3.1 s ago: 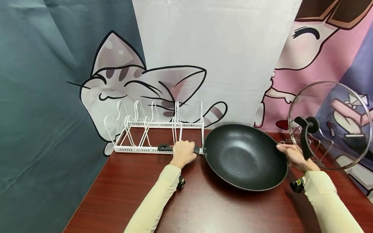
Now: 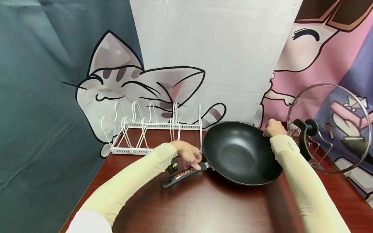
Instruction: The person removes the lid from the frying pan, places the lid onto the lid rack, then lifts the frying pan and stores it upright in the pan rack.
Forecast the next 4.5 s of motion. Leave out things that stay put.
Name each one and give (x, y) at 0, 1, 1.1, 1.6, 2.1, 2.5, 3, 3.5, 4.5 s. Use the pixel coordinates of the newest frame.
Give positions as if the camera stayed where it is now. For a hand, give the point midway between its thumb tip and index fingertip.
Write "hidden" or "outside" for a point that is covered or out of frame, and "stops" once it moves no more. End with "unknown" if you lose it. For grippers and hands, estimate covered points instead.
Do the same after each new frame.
left hand: (196, 166) (223, 189) (226, 189) (238, 189) (245, 187) (251, 186) (254, 186) (256, 186) (258, 188)
right hand: (266, 133) (247, 124) (245, 123) (244, 123) (238, 121) (234, 121) (231, 121) unknown

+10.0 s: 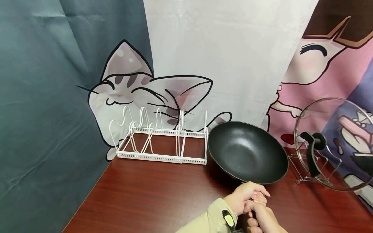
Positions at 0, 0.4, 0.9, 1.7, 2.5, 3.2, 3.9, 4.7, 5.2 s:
black frying pan: (248, 153) (248, 147) (250, 141) (246, 139) (241, 133) (239, 130) (240, 130) (237, 134) (237, 135)
left hand: (262, 195) (264, 190) (267, 185) (263, 179) (260, 176) (260, 179) (258, 181) (251, 181) (250, 184)
right hand: (248, 215) (250, 211) (252, 207) (253, 204) (256, 205) (250, 211) (246, 215) (241, 215) (243, 215)

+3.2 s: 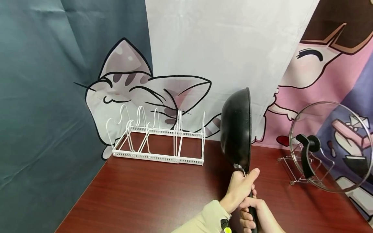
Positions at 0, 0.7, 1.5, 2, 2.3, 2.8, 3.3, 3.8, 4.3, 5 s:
black frying pan: (237, 131) (238, 131) (234, 135) (234, 136) (235, 134) (236, 129) (236, 120) (239, 111) (245, 100) (247, 92)
left hand: (256, 179) (255, 182) (248, 182) (247, 184) (246, 183) (248, 178) (250, 170) (252, 164) (257, 157) (260, 150)
right hand: (246, 211) (242, 215) (238, 215) (239, 215) (238, 214) (240, 209) (240, 202) (242, 195) (247, 189) (247, 183)

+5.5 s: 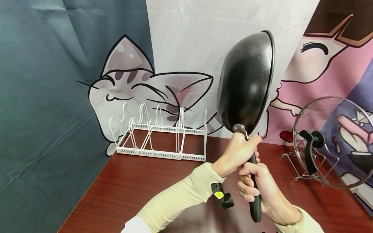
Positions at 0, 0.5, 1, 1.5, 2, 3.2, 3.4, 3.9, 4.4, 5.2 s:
black frying pan: (246, 85) (237, 83) (216, 81) (200, 78) (196, 83) (192, 104) (192, 107) (191, 115) (192, 119) (193, 121)
left hand: (259, 144) (249, 141) (230, 138) (216, 137) (212, 139) (209, 151) (209, 153) (208, 157) stops
right hand: (247, 177) (236, 175) (216, 172) (202, 171) (200, 173) (196, 181) (196, 182) (196, 186) stops

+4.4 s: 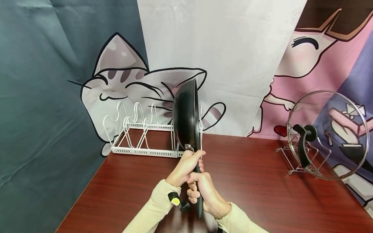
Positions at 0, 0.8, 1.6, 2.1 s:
right hand: (191, 184) (191, 182) (191, 173) unknown

